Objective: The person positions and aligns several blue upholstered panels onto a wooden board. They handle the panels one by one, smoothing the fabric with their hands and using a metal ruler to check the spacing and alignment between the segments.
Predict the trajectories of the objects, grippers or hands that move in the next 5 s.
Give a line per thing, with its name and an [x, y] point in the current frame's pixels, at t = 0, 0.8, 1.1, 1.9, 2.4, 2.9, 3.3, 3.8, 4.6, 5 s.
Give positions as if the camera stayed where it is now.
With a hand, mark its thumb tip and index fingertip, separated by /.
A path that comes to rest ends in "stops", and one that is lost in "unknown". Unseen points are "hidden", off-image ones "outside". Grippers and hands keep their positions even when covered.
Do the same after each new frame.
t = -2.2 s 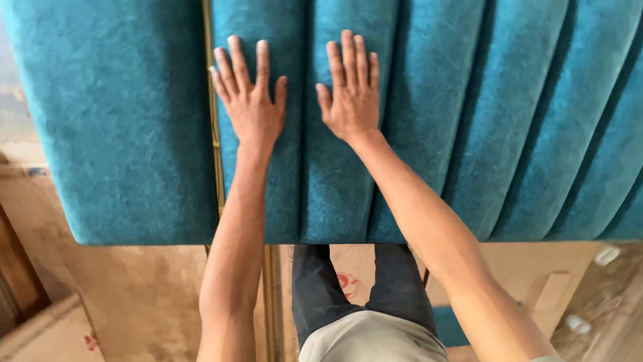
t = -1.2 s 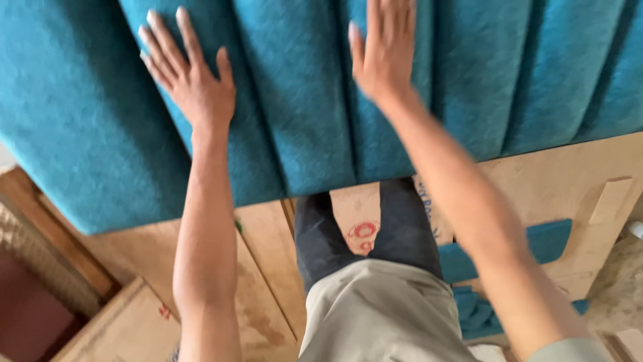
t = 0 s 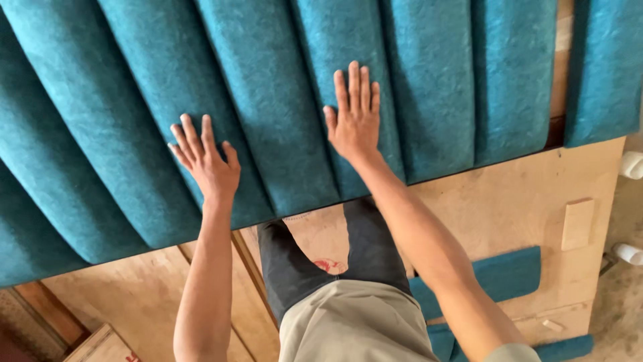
long metal ruler strip: hidden outside outside outside outside outside outside [636, 58] [359, 77] [326, 83]
left hand: [224, 146]/[205, 121] [350, 47]/[334, 8] [344, 50]/[328, 11] [411, 104]/[409, 73] [430, 122]/[421, 94] [476, 147]/[463, 125] [465, 148]/[456, 133] [465, 157]/[456, 146] [355, 141]/[348, 140] [407, 111]/[401, 79]
right hand: [326, 110]/[341, 76] [394, 80]/[415, 45] [389, 84]/[409, 49] [439, 101]/[474, 65] [546, 101]/[606, 70] [581, 101]/[609, 89] [613, 102]/[635, 94] [574, 160]/[580, 146] [455, 170]/[451, 158] [495, 113]/[536, 69]

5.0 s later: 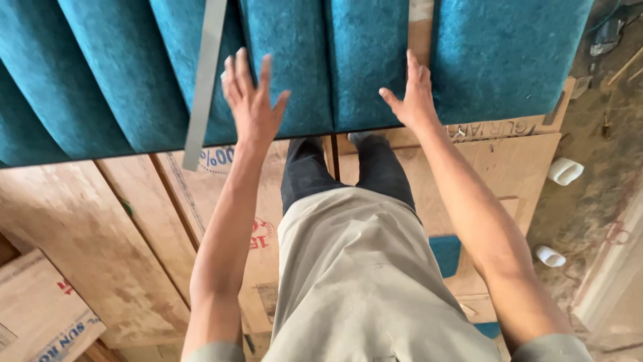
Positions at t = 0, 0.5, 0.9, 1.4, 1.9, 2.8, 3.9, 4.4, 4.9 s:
wide blue upholstered panel: [507, 45] [507, 45] [507, 45] [507, 45] [507, 45] [507, 45] outside outside outside
left hand: [282, 90]/[261, 55] [325, 64]/[300, 5] [325, 62]/[299, 3] [323, 66]/[298, 6] [321, 64]/[294, 4] [411, 81]/[412, 29] [426, 96]/[395, 95] [420, 77]/[391, 85] [432, 47]/[403, 62]
right hand: [380, 95]/[413, 51] [368, 115]/[412, 49] [369, 111]/[412, 43] [367, 113]/[411, 46] [365, 108]/[410, 40] [535, 66]/[541, 50] [531, 67]/[540, 71] [523, 45]/[526, 54] [522, 33]/[541, 28]

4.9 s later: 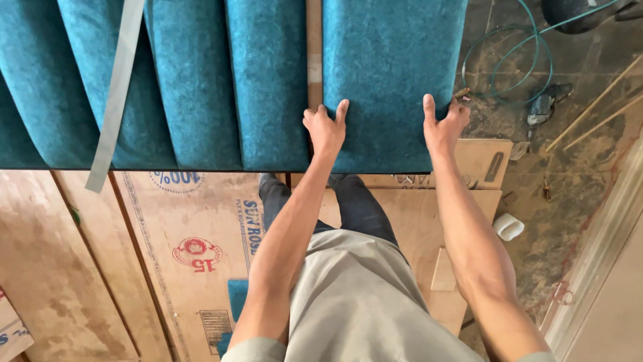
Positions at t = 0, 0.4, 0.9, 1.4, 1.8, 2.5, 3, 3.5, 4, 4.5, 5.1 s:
wide blue upholstered panel: [390, 65] [384, 72] [379, 97] [375, 105] [386, 100] [369, 89] outside stops
left hand: [346, 103]/[326, 113] [342, 101]/[326, 111] [349, 114]/[314, 100] [346, 115]/[310, 99] [339, 150]/[324, 128] [296, 171]/[299, 146] [228, 186]/[216, 168] [50, 223]/[35, 217] [33, 180]/[32, 186] [13, 150]/outside [27, 158]/[43, 173]
right hand: [427, 99]/[447, 96] [418, 101]/[444, 98] [416, 121]/[440, 104] [401, 131]/[446, 100] [407, 155]/[458, 129] [404, 162]/[450, 134] [228, 153]/[227, 126] [27, 191]/[8, 180] outside outside outside

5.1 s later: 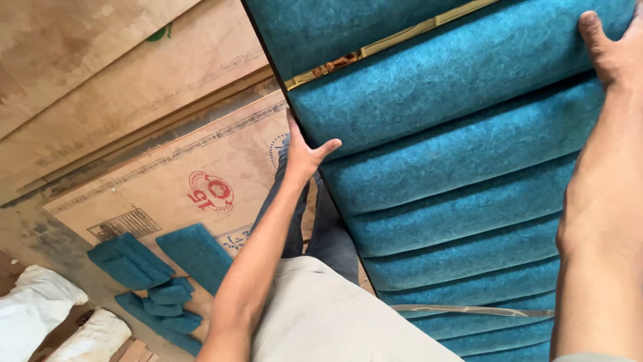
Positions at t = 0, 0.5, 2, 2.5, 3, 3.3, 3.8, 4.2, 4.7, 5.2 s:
left hand: [341, 143]/[286, 105] [318, 131]/[300, 105] [333, 106]/[307, 66] [462, 77]/[511, 8] [462, 72]/[496, 17] [463, 79]/[498, 30] [454, 86]/[488, 43] [450, 83]/[502, 51] [451, 86]/[508, 53] [474, 92]/[521, 63]
right hand: [583, 34]/outside [586, 38]/[628, 21] unknown

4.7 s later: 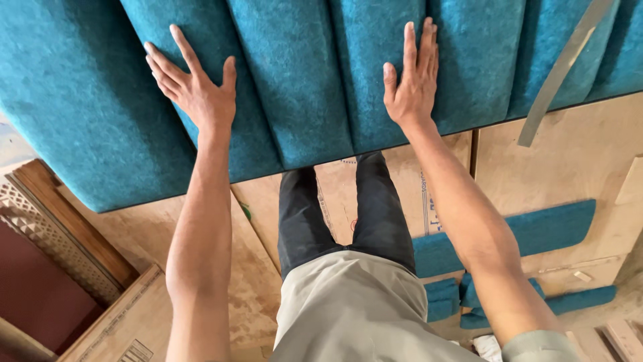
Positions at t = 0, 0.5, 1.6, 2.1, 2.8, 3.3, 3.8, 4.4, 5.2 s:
long metal ruler strip: [575, 48] [575, 48] outside outside outside stops
left hand: [229, 67]/[174, 35] [233, 44]/[182, 18] [392, 47]/[385, 3] [433, 68]/[436, 32] [429, 63]/[435, 35] [454, 56]/[461, 18] [504, 32]/outside [521, 30]/outside [613, 7]/outside
right hand: [388, 65]/[412, 28] [438, 34]/outside [495, 39]/[563, 3] [540, 72]/[594, 34] [476, 25]/outside [547, 24]/outside [568, 17]/outside [592, 13]/outside outside

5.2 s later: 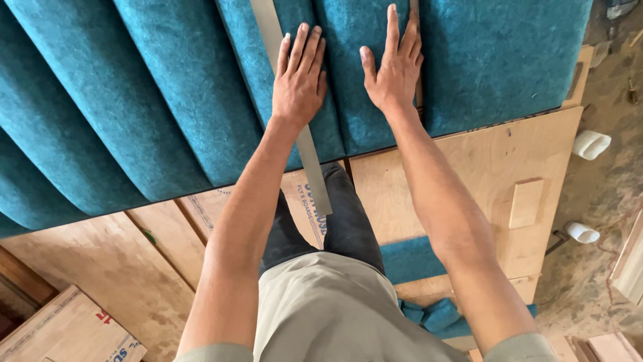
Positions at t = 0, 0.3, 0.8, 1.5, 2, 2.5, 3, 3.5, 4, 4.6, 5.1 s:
left hand: [323, 71]/[322, 36] [322, 69]/[321, 36] [322, 78]/[316, 41] [394, 100]/[391, 54] [394, 99]/[391, 55] [369, 158]/[373, 134] [189, 230]/[167, 222] [115, 228]/[98, 223] [80, 205]/[58, 199] [56, 185]/[31, 176] [62, 172]/[30, 157]
right hand: [364, 48]/[395, 11] [366, 46]/[395, 10] [358, 79]/[387, 47] [449, 62]/[480, 24] [451, 57]/[481, 18] [388, 102]/[405, 66] [157, 206]/[134, 189] [91, 196]/[62, 183] [80, 185]/[47, 172] [63, 170]/[31, 154] [86, 146]/[65, 118]

